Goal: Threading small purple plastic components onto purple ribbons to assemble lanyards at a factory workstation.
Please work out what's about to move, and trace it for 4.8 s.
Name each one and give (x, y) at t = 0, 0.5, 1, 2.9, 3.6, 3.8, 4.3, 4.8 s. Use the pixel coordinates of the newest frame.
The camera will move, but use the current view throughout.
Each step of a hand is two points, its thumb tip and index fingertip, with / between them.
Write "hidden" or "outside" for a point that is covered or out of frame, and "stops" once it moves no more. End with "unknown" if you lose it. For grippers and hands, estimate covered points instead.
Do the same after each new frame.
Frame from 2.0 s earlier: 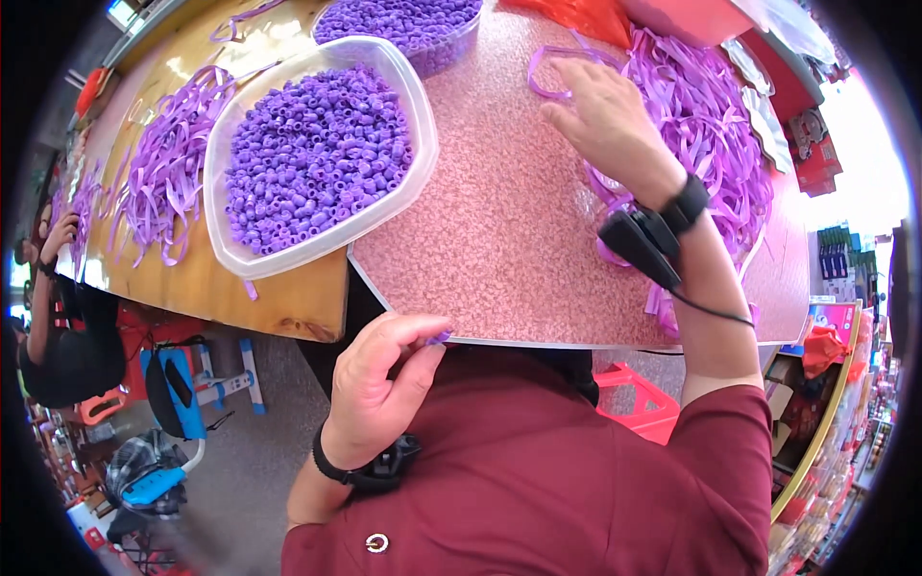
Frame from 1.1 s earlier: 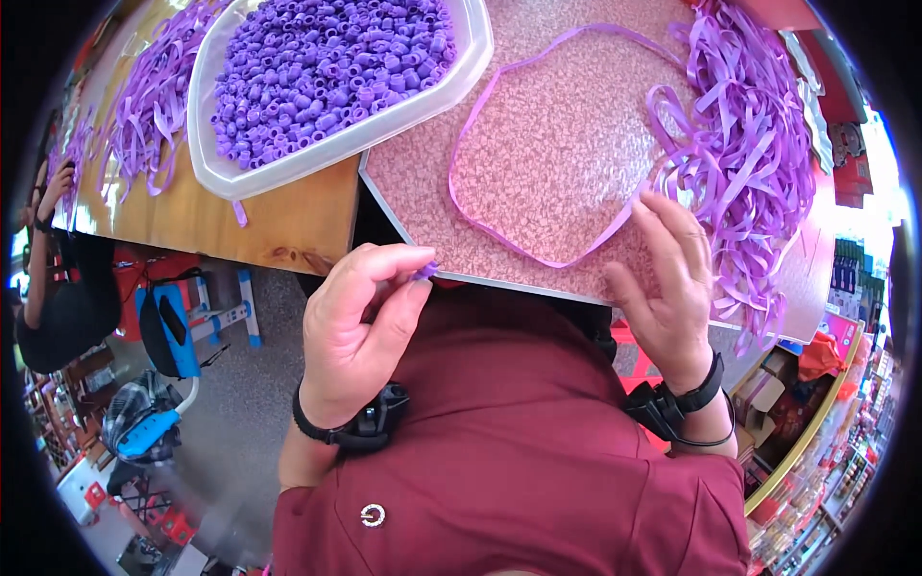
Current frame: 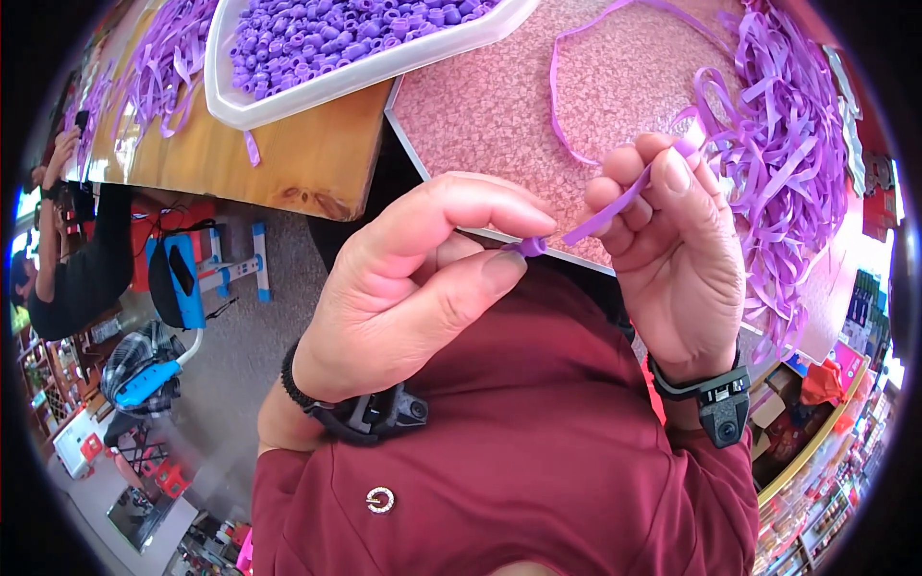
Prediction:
purple ribbon: (559, 86) (557, 89) (555, 92) (633, 116) (636, 112) (636, 112) (641, 116) (633, 120)
small purple plastic bead fitting: (529, 248) (532, 259) (525, 258) (510, 242) (504, 228) (504, 229) (514, 239) (548, 263)
left hand: (496, 263)/(530, 220) (491, 274)/(541, 235) (495, 268)/(531, 242) (497, 253)/(535, 216) (494, 242)/(522, 209) (491, 239)/(518, 212) (482, 256)/(463, 247) (486, 282)/(464, 277)
right hand: (685, 163)/(642, 128) (672, 169)/(640, 131) (724, 182)/(704, 124) (556, 243)/(548, 213) (549, 225)/(556, 214) (543, 231)/(546, 228) (544, 240)/(544, 229) (519, 295)/(502, 260)

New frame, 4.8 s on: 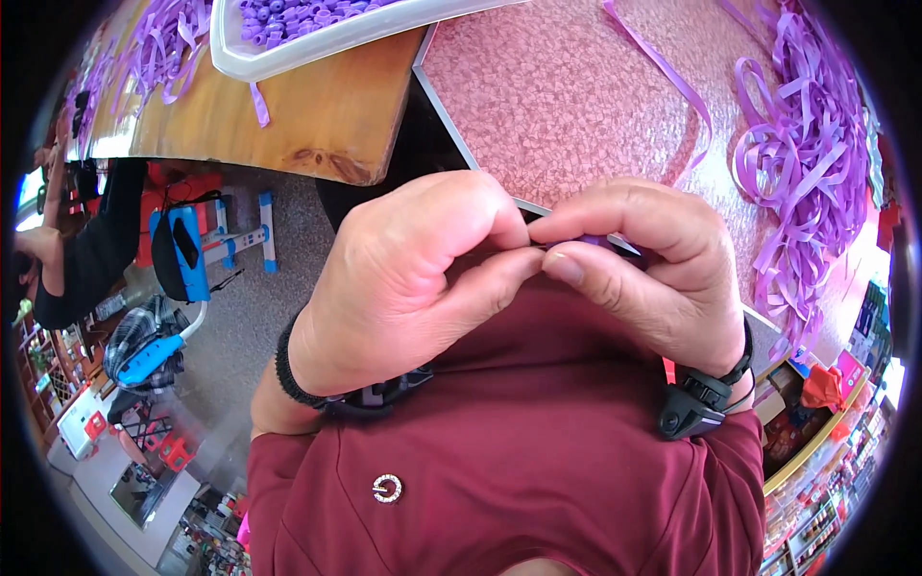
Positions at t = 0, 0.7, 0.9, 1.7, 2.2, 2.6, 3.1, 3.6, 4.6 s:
purple ribbon: (691, 98) (567, 100) (516, 110) (440, 118) (479, 71) (494, 68) (602, 77) hidden hidden
small purple plastic bead fitting: (594, 240) hidden hidden (501, 254) (491, 238) (482, 226) (472, 210) hidden hidden
thin metal threading needle: hidden hidden (290, 234) (404, 255) (431, 205) (421, 178) hidden hidden outside
left hand: (522, 257)/(501, 251) (253, 257)/(264, 221) (280, 255)/(301, 195) (386, 275)/(370, 243) (404, 231)/(393, 222) (401, 205)/(386, 204) (432, 239)/(439, 195) unknown
right hand: (560, 274)/(543, 233) (811, 134)/(787, 102) (791, 151)/(764, 118) (451, 237)/(413, 226) (494, 193)/(470, 184) (507, 181)/(487, 172) (469, 233)/(437, 142) (688, 122)/(678, 59) (594, 147)/(588, 128)

